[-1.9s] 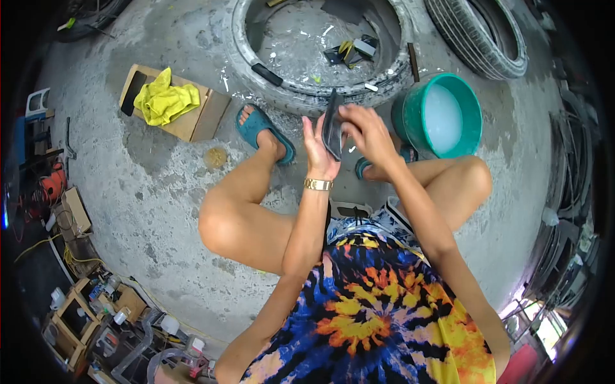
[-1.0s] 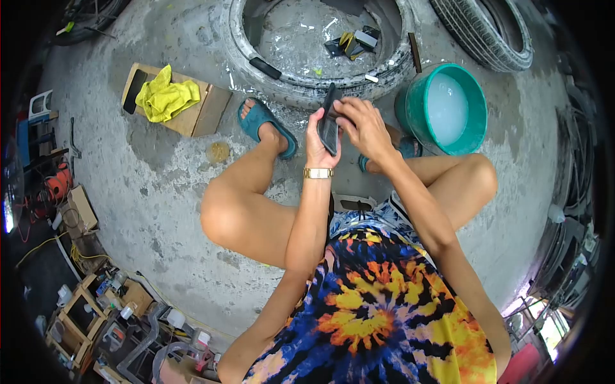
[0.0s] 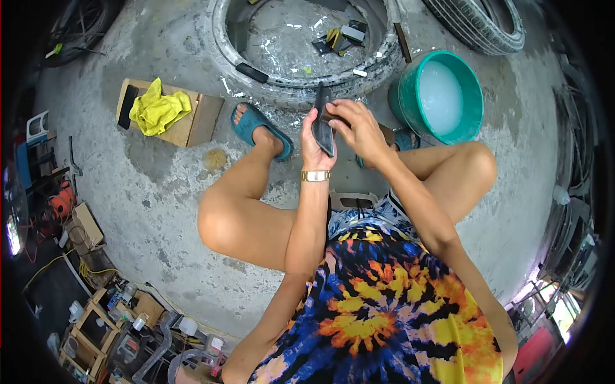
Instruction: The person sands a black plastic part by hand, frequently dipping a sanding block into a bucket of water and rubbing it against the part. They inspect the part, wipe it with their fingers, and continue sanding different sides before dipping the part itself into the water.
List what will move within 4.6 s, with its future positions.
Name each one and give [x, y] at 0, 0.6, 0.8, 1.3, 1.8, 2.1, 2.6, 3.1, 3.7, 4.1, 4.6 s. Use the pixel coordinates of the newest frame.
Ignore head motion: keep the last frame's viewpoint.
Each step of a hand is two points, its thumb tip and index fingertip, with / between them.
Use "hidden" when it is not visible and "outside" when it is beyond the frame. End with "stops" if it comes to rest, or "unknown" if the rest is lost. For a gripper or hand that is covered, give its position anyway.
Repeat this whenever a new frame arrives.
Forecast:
brown sanding block with black sandpaper: [338, 119] [338, 148] [342, 125] [344, 125] [344, 126] [348, 131] [347, 139] [347, 143] [346, 154] [344, 128] [390, 124]
left hand: [308, 109]/[322, 106] [316, 111]/[325, 103] [316, 111]/[324, 103] [316, 109]/[326, 107] [318, 110]/[326, 103] [317, 109]/[325, 106] [317, 108]/[325, 103] [319, 113]/[327, 104] [315, 113]/[327, 111] [315, 115]/[328, 113] [301, 113]/[322, 92]
right hand: [333, 132]/[330, 114] [339, 150]/[334, 130] [339, 138]/[337, 121] [342, 143]/[339, 125] [339, 139]/[337, 120] [342, 144]/[340, 126] [342, 147]/[338, 129] [341, 150]/[340, 130] [343, 148]/[341, 130] [341, 142]/[339, 124] [382, 135]/[378, 108]

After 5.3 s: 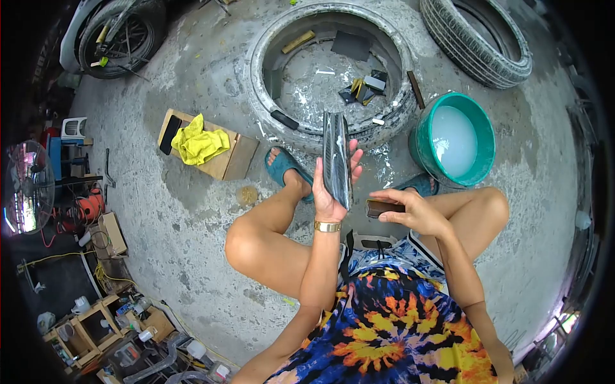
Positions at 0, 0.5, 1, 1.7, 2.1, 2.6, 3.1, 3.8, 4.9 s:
long black plastic part: [335, 158] [346, 169] [347, 172] [333, 152] [368, 145] [441, 138] [475, 135] [442, 120] [310, 124]
brown sanding block with black sandpaper: [386, 208] [371, 182] [365, 192] [392, 209] [449, 172] [548, 159] [538, 170] [443, 196] [371, 146]
left hand: [316, 157]/[341, 139] [334, 158]/[348, 156] [337, 155]/[347, 159] [333, 156]/[327, 136] [372, 142]/[366, 121] [439, 142]/[439, 130] [480, 121]/[478, 137] [434, 100]/[446, 118] [287, 121]/[320, 116]
right hand: [380, 220]/[372, 195] [367, 189]/[364, 169] [359, 194]/[354, 176] [380, 217]/[373, 175] [442, 177]/[449, 141] [561, 153]/[555, 138] [543, 157]/[545, 141] [440, 199]/[442, 171] [375, 156]/[349, 110]

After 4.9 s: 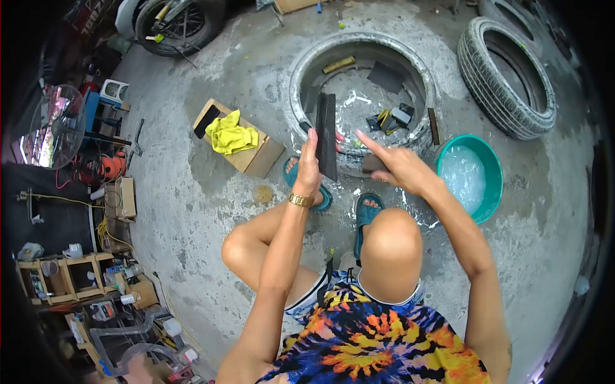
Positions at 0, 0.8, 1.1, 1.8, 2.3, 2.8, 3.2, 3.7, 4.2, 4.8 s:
long black plastic part: [327, 135] [329, 119] [338, 115] [349, 142] [354, 154] [352, 157] [352, 154] stops
brown sanding block with black sandpaper: [376, 165] [401, 220] [406, 227] [410, 223] [409, 222] [412, 219] [411, 215] [412, 209] [398, 203] [403, 188]
left hand: [308, 129]/[337, 131] [311, 111]/[335, 107] [317, 108]/[345, 107] [349, 147]/[342, 156] [349, 156]/[346, 163] [348, 158]/[338, 162] [349, 158]/[338, 158] [346, 162]/[339, 163] [387, 189]/[392, 189] [389, 181]/[393, 179]
right hand: [378, 175]/[362, 130] [394, 225]/[398, 207] [399, 230]/[404, 221] [415, 203]/[405, 205] [416, 200]/[403, 203] [422, 197]/[404, 200] [422, 195]/[403, 197] [426, 193]/[404, 192] [400, 191]/[403, 183] [401, 181]/[409, 166]

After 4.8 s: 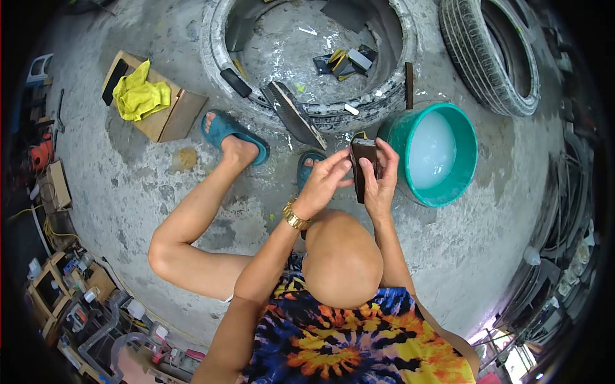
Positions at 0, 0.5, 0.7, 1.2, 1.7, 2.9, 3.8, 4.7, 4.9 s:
long black plastic part: [293, 114] [293, 114] [293, 114] [295, 110] [300, 108] [294, 97] [295, 103] stops
brown sanding block with black sandpaper: [364, 168] [353, 176] [361, 175] [359, 180] [363, 181] [322, 143] [370, 132] [323, 140] [317, 112]
left hand: [346, 159]/[350, 153] [318, 145]/[305, 134] [297, 109]/[272, 107] [305, 105]/[267, 93] [310, 102]/[279, 85] [271, 67]/[296, 74] [272, 77]/[288, 82] [277, 77]/[286, 83] [277, 79]/[286, 84]
right hand: [362, 159]/[374, 139] [347, 178]/[362, 145] [354, 175]/[371, 147] [352, 181]/[367, 154] [357, 181]/[372, 155] [323, 153]/[320, 127] [359, 128]/[375, 103] [322, 147]/[326, 118] [319, 132]/[323, 105]

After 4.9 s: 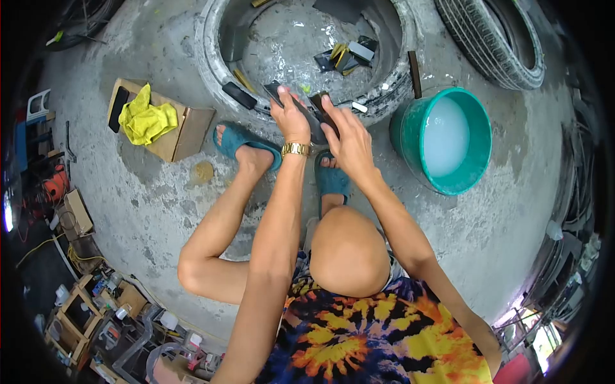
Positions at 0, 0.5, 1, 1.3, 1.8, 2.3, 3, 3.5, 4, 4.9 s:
long black plastic part: [302, 113] [306, 112] [303, 107] [306, 106] [307, 103] [310, 103] stops
brown sanding block with black sandpaper: [325, 116] [339, 157] [348, 136] [344, 137] [335, 153] [334, 155] [329, 145] [329, 143] [324, 132] [326, 142]
left hand: [280, 87]/[290, 90] [288, 74]/[301, 84] [275, 69]/[301, 74] [273, 69]/[302, 77] [276, 69]/[306, 84] [281, 67]/[306, 82] [285, 66]/[307, 74] [283, 68]/[296, 71] [285, 68]/[302, 74] [284, 65]/[304, 70]
right hand: [330, 136]/[330, 108] [342, 168]/[340, 141] [350, 150]/[351, 123] [342, 145]/[342, 112] [335, 158]/[327, 129] [334, 158]/[327, 129] [345, 159]/[329, 134] [344, 156]/[330, 129] [342, 149]/[328, 121] [342, 158]/[327, 134]

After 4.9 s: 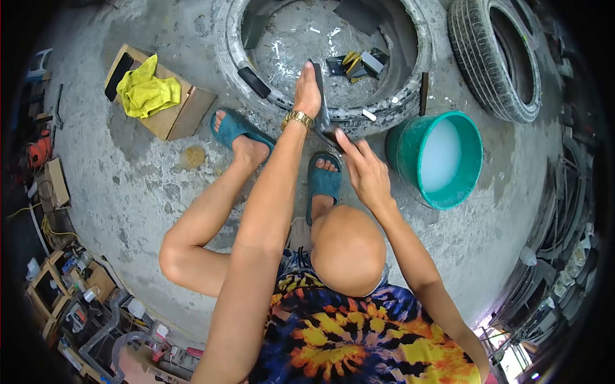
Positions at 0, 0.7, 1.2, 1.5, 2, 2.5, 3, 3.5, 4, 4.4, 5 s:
long black plastic part: [322, 101] [323, 102] [329, 115] [331, 124] [320, 104] [319, 101] [319, 101] [320, 102] [315, 103] [316, 104] [321, 99]
brown sanding block with black sandpaper: [336, 142] [342, 151] [344, 151] [349, 145] [367, 147] [339, 148] [336, 138] [339, 144] [451, 166] [434, 183] [338, 128]
right hand: [348, 161]/[340, 134] [347, 157]/[344, 129] [341, 152]/[347, 123] [345, 152]/[353, 125] [365, 159]/[370, 129] [347, 157]/[343, 128] [345, 155]/[340, 130] [345, 157]/[342, 128] [449, 158]/[462, 145] [433, 175]/[430, 160] [347, 138]/[338, 111]

